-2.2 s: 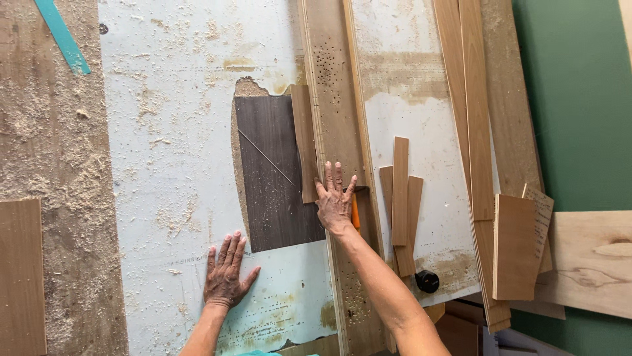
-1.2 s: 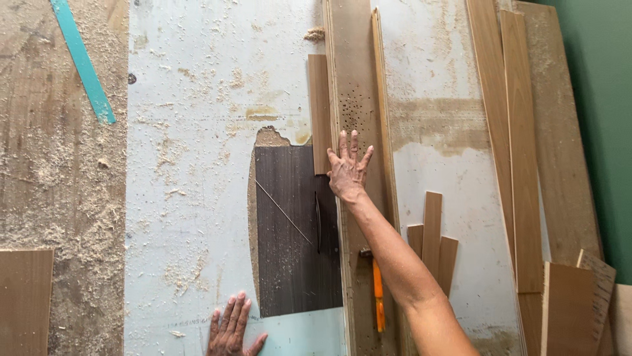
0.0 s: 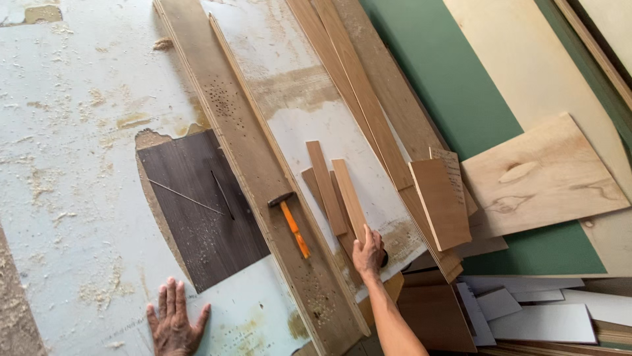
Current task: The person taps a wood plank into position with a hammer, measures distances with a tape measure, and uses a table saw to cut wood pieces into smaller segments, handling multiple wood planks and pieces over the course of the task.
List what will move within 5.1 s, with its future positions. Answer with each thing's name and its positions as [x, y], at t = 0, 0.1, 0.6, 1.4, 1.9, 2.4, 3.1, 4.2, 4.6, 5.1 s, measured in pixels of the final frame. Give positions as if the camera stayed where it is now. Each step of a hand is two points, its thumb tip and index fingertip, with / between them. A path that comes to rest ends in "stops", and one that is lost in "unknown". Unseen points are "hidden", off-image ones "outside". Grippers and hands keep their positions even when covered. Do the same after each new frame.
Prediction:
bundle of wood strips: [329, 201] [329, 201] [338, 201] [353, 275] [268, 318] outside outside outside outside outside
left hand: [211, 307]/[180, 281] [213, 312]/[182, 285] [263, 352]/[217, 347] outside/[335, 350] outside outside outside outside outside outside
right hand: [358, 244]/[365, 226] [348, 241]/[366, 222] [343, 234]/[356, 211] [356, 290]/[345, 300] outside outside outside outside outside outside

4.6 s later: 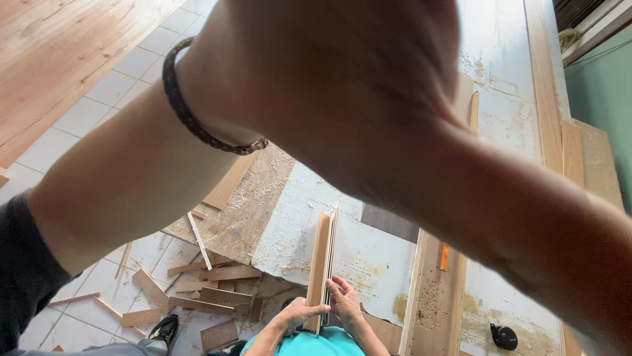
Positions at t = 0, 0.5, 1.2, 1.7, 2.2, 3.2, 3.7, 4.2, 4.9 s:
bundle of wood strips: [321, 269] [321, 272] [320, 280] [319, 285] [319, 286] [321, 298] [322, 284] [329, 305] [314, 267]
left hand: [331, 311]/[318, 313] [332, 311]/[315, 312] [331, 310]/[307, 309] [328, 314]/[313, 314] [331, 313]/[316, 311] [333, 314]/[317, 313] [327, 313]/[313, 314] [344, 334]/[324, 300] [325, 267]/[299, 256]
right hand: [328, 285]/[330, 281] [330, 286]/[331, 282] [330, 286]/[331, 282] [330, 281]/[331, 279] [330, 280]/[331, 278] [329, 284]/[325, 280] [326, 279]/[331, 274] [317, 290]/[316, 292] [316, 319]/[314, 304]

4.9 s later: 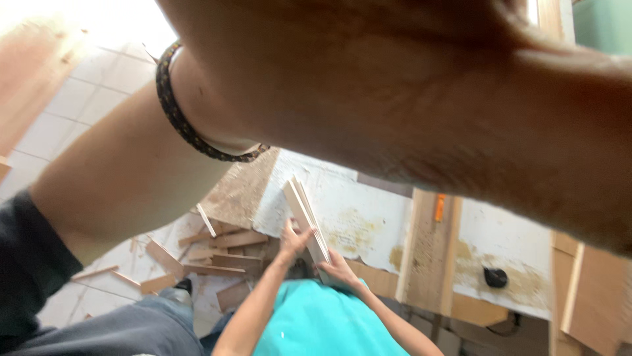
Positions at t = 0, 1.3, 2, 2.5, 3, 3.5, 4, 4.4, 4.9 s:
bundle of wood strips: [308, 225] [308, 234] [391, 232] [474, 246] [481, 232] stops
wood-grain panel: [204, 113] [204, 113] [204, 113] [269, 128] [269, 130] [289, 157] [317, 195] [374, 203] [428, 196]
left hand: [319, 225]/[294, 217] [282, 195]/[272, 189] [270, 190]/[247, 175] [265, 202]/[214, 195] [241, 201]/[241, 204] [262, 227]/[261, 226] [239, 235]/[235, 236] [305, 183]/[299, 180] [358, 217]/[338, 207]
right hand: [313, 272]/[311, 259] [327, 266]/[320, 258] [379, 261]/[395, 253] [451, 268]/[481, 265] [447, 233]/[466, 222] [352, 231]/[354, 221] [362, 204]/[379, 174] [381, 232]/[379, 225] [403, 271]/[403, 267]

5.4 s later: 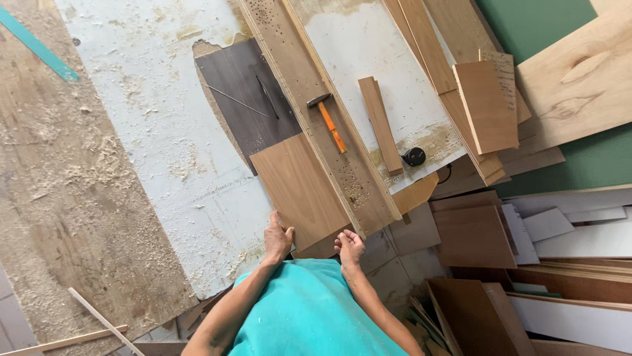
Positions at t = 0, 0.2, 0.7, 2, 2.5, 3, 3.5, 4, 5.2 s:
wood-grain panel: [299, 192] [297, 187] [289, 177] [264, 128] [250, 97] [240, 73] [231, 70] [214, 123] [212, 136]
narrow wood strip: hidden hidden hidden hidden hidden hidden [258, 66] [246, 46] [374, 97]
left hand: [293, 230]/[279, 212] [291, 227]/[277, 211] [291, 221]/[276, 196] [284, 189]/[279, 167] [270, 155]/[263, 134] [259, 131]/[253, 110] [256, 127]/[249, 107] [248, 171]/[236, 153] [257, 174]/[224, 173]
right hand: [340, 232]/[344, 230] [334, 231]/[336, 220] [336, 219]/[327, 200] [320, 170]/[312, 157] [305, 140]/[297, 127] [294, 116]/[286, 103] [292, 103]/[280, 93] [278, 83]/[269, 71] [379, 133]/[384, 113]

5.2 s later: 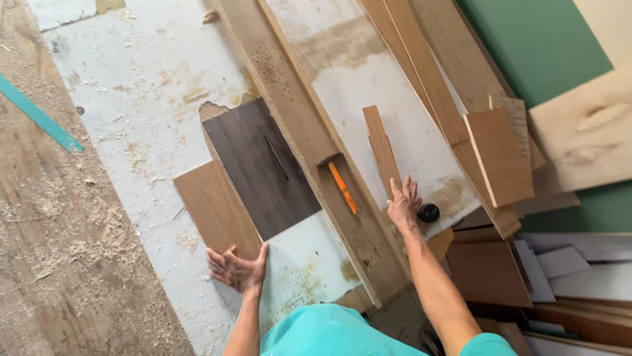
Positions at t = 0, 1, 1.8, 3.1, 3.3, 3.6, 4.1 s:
wood-grain panel: [219, 215] [325, 274] [319, 259] [299, 227] [293, 218] [284, 202] [273, 182]
left hand: [267, 251]/[232, 252] [272, 272]/[262, 257] [321, 304]/[301, 274] [303, 275]/[287, 242] [306, 277]/[293, 248] [303, 265]/[295, 244] [292, 239]/[283, 219]
right hand: [390, 198]/[394, 178] [355, 321]/[354, 321] [353, 301]/[349, 311] [341, 272]/[328, 248] [336, 262]/[323, 239] [328, 246]/[320, 228] [319, 223]/[310, 207]

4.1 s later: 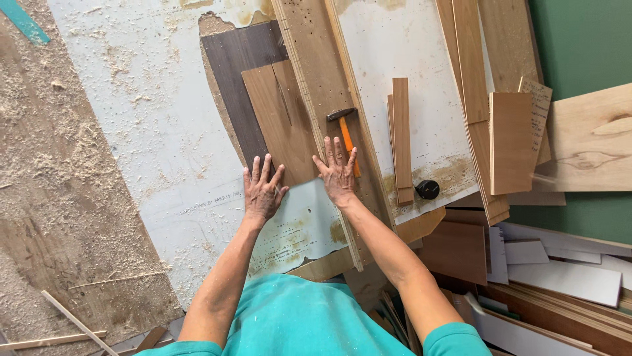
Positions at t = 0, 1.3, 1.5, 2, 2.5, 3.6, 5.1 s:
wood-grain panel: [279, 125] [245, 84] [232, 124] [227, 143] [231, 150] [319, 216] [307, 170]
narrow wood strip: hidden [272, 42] [263, 16] outside [427, 50] [392, 118] [392, 118]
left hand: [291, 191]/[285, 168] [269, 151]/[259, 127] [258, 187]/[248, 165] [267, 199]/[234, 177] [272, 201]/[229, 180] [313, 237]/[310, 219] [309, 213]/[302, 185]
right hand: [321, 179]/[315, 161] [302, 99]/[293, 81] [293, 80]/[284, 56] [261, 35]/[276, 24] [412, 127]/[421, 105] [340, 267]/[343, 264] [338, 222]/[327, 205]

